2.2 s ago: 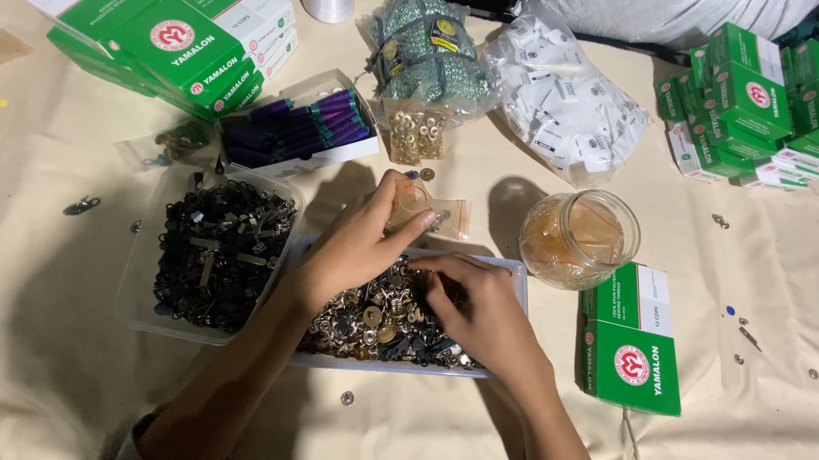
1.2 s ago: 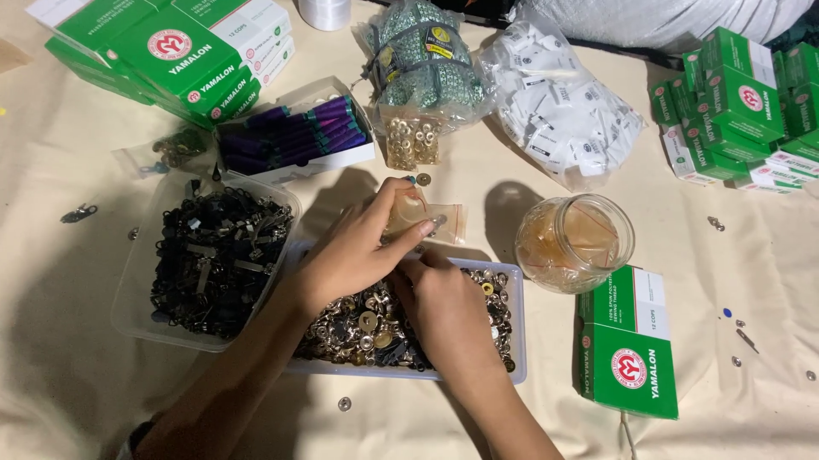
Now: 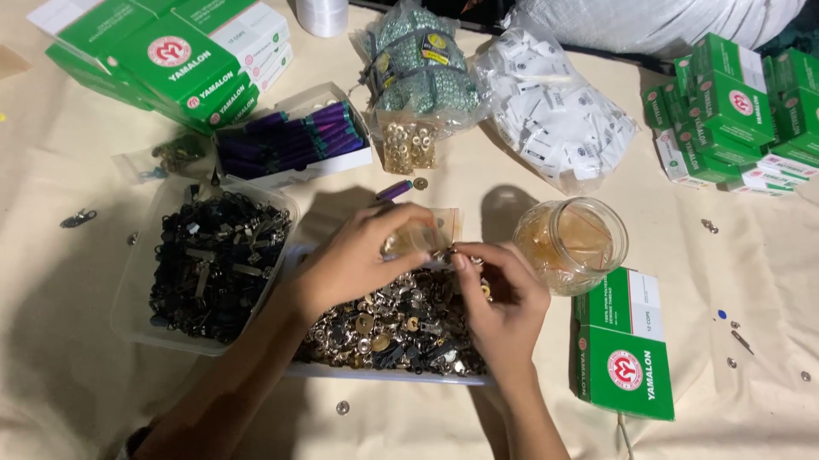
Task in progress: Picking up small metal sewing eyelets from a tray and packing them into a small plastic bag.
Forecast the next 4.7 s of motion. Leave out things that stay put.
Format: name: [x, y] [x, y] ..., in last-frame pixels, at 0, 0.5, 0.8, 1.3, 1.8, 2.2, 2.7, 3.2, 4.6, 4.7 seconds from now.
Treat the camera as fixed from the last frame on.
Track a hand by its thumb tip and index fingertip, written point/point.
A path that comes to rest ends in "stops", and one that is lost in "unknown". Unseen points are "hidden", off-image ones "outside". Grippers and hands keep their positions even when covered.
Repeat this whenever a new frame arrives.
small clear plastic bag: [415, 238] [414, 250] [412, 251] [389, 221] [398, 210] [400, 214] [399, 211] [413, 216] [406, 230] [411, 230]
left hand: [425, 253]/[435, 223] [430, 270]/[441, 237] [430, 271]/[441, 231] [418, 222]/[408, 203] [418, 221]/[401, 206] [418, 226]/[407, 207] [415, 220]/[410, 198] [429, 231]/[430, 197] [427, 251]/[421, 202] [428, 251]/[428, 210]
right hand: [454, 256]/[453, 249] [470, 255]/[450, 231] [441, 260]/[447, 246] [418, 281]/[414, 274] [415, 287]/[410, 277] [405, 285]/[400, 277] [453, 293]/[443, 278] [429, 291]/[426, 279] [421, 297]/[416, 283] [426, 296]/[415, 279]

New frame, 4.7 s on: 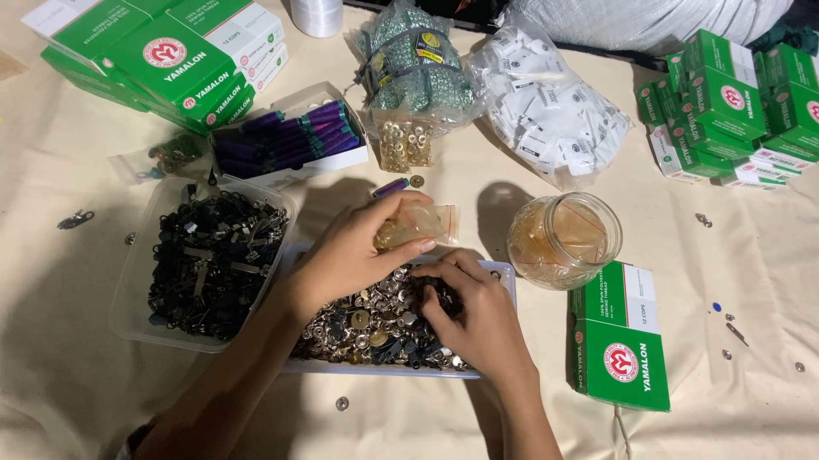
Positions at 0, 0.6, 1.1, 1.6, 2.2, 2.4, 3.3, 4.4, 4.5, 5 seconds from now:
small clear plastic bag: [408, 225] [401, 221] [401, 222] [408, 237] [404, 226] [400, 229] [396, 218] [389, 210] [389, 207] [400, 223]
left hand: [425, 246]/[424, 205] [423, 237]/[407, 207] [421, 235]/[411, 206] [432, 264]/[428, 219] [424, 239]/[411, 218] [422, 243]/[411, 213] [421, 231]/[406, 201] [405, 205]/[405, 186] [407, 218]/[408, 196] [419, 238]/[421, 203]
right hand: [423, 290]/[412, 274] [428, 298]/[421, 292] [417, 310]/[412, 297] [406, 304]/[409, 284] [414, 295]/[415, 290] [423, 284]/[423, 283] [401, 319]/[396, 306] [408, 325]/[403, 315] [408, 307]/[404, 299] [429, 298]/[418, 273]

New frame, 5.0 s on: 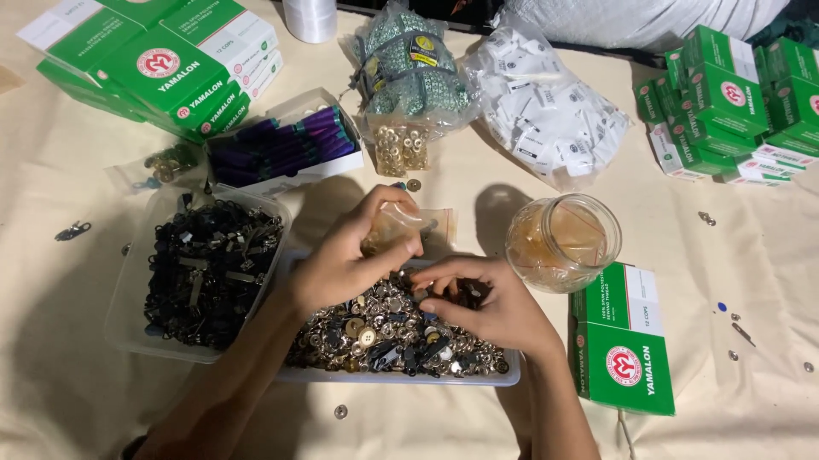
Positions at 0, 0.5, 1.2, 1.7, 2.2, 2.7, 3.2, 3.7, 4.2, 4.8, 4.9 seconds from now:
small clear plastic bag: [393, 230] [401, 255] [404, 259] [408, 254] [397, 215] [398, 219] [399, 219] [399, 219] [398, 219] [399, 223] [407, 237]
small metal eyelet: [420, 294] [427, 276] [453, 262] [450, 259] hidden hidden hidden hidden hidden hidden hidden
small metal eyelet: hidden hidden hidden hidden hidden hidden hidden hidden hidden [406, 319] [431, 316]
left hand: [412, 245]/[414, 209] [426, 280]/[432, 249] [418, 276]/[432, 268] [420, 246]/[441, 247] [389, 213]/[411, 198] [403, 220]/[414, 210] [406, 224]/[416, 211] [407, 225]/[417, 211] [408, 226]/[416, 211] [413, 233]/[421, 216] [425, 251]/[428, 223]
right hand: [423, 305]/[411, 280] [423, 289]/[432, 282] [462, 270]/[467, 264] [459, 262]/[450, 254] [420, 296]/[419, 286] [409, 331]/[407, 313] [421, 333]/[414, 325] [404, 346]/[399, 331] [411, 338]/[401, 334] [417, 327]/[409, 316] [438, 322]/[432, 312]

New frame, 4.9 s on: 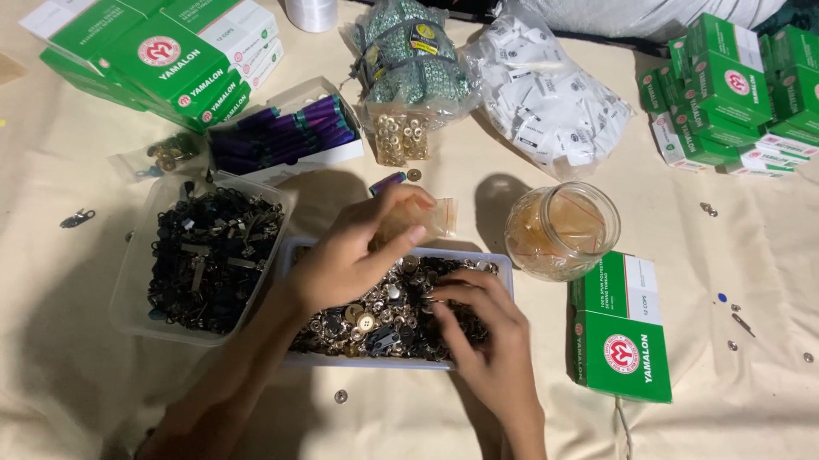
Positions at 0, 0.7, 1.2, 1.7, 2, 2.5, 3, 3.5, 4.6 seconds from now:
small clear plastic bag: [406, 221] [421, 299] [426, 205] [408, 217] [409, 220] [409, 224] [409, 223] [409, 223] [411, 263]
small metal eyelet: [430, 300] [448, 297] hidden hidden hidden hidden hidden hidden hidden
left hand: [423, 235]/[427, 207] [437, 325]/[443, 280] [442, 206]/[453, 194] [428, 229]/[435, 211] [426, 237]/[430, 213] [428, 242]/[433, 214] [427, 244]/[430, 216] [428, 244]/[431, 214] [428, 298]/[437, 258]
right hand: [437, 306]/[431, 296] [460, 303]/[453, 289] [422, 317]/[422, 300] [420, 323]/[413, 308] [413, 327]/[413, 314] [409, 330]/[410, 318] [414, 311]/[412, 308] [381, 324]/[372, 309] [470, 282]/[480, 285]

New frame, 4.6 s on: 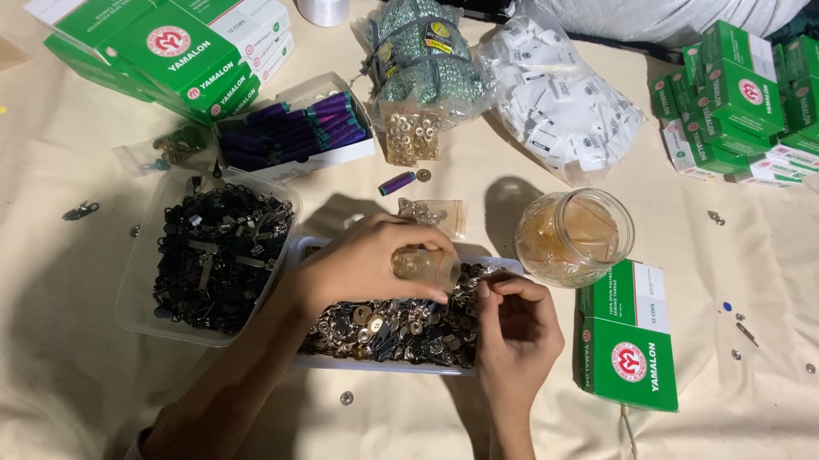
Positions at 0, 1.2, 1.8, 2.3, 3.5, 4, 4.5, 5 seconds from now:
small clear plastic bag: [425, 266] [410, 199] [396, 198] [411, 208] [407, 201] [414, 204] stops
left hand: [441, 302]/[452, 261] [422, 212]/[424, 180] [419, 204]/[419, 195] [429, 227]/[426, 190] [404, 197]/[423, 196] [416, 205]/[432, 192] [416, 205]/[429, 186] [411, 202]/[428, 185]
right hand: [484, 287]/[494, 290] [416, 297]/[419, 280] [390, 316]/[393, 286] [392, 302]/[397, 287] [415, 293]/[412, 278] [366, 323]/[381, 285] [367, 301]/[376, 283] [336, 334]/[334, 319]

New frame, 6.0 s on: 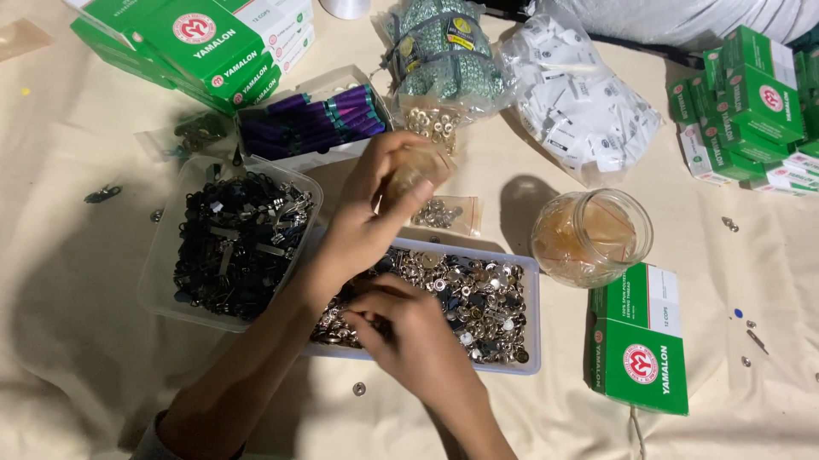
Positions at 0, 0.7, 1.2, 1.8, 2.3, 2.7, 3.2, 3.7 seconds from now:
small clear plastic bag: [415, 174] [443, 243] [431, 183] [418, 176] [411, 178] [410, 192] [400, 199] [404, 203]
left hand: [429, 186]/[428, 148] [463, 272]/[476, 233] [438, 190]/[451, 168] [433, 187]/[423, 154] [405, 161]/[414, 162] [390, 169]/[423, 172] [333, 185]/[420, 175] [360, 180]/[426, 177]
right hand: [347, 313]/[345, 310] [493, 265]/[490, 247] [400, 319]/[391, 319] [376, 319]/[368, 313] [376, 312]/[373, 316] [339, 330]/[332, 330] [341, 328]/[331, 327] [357, 320]/[360, 313]

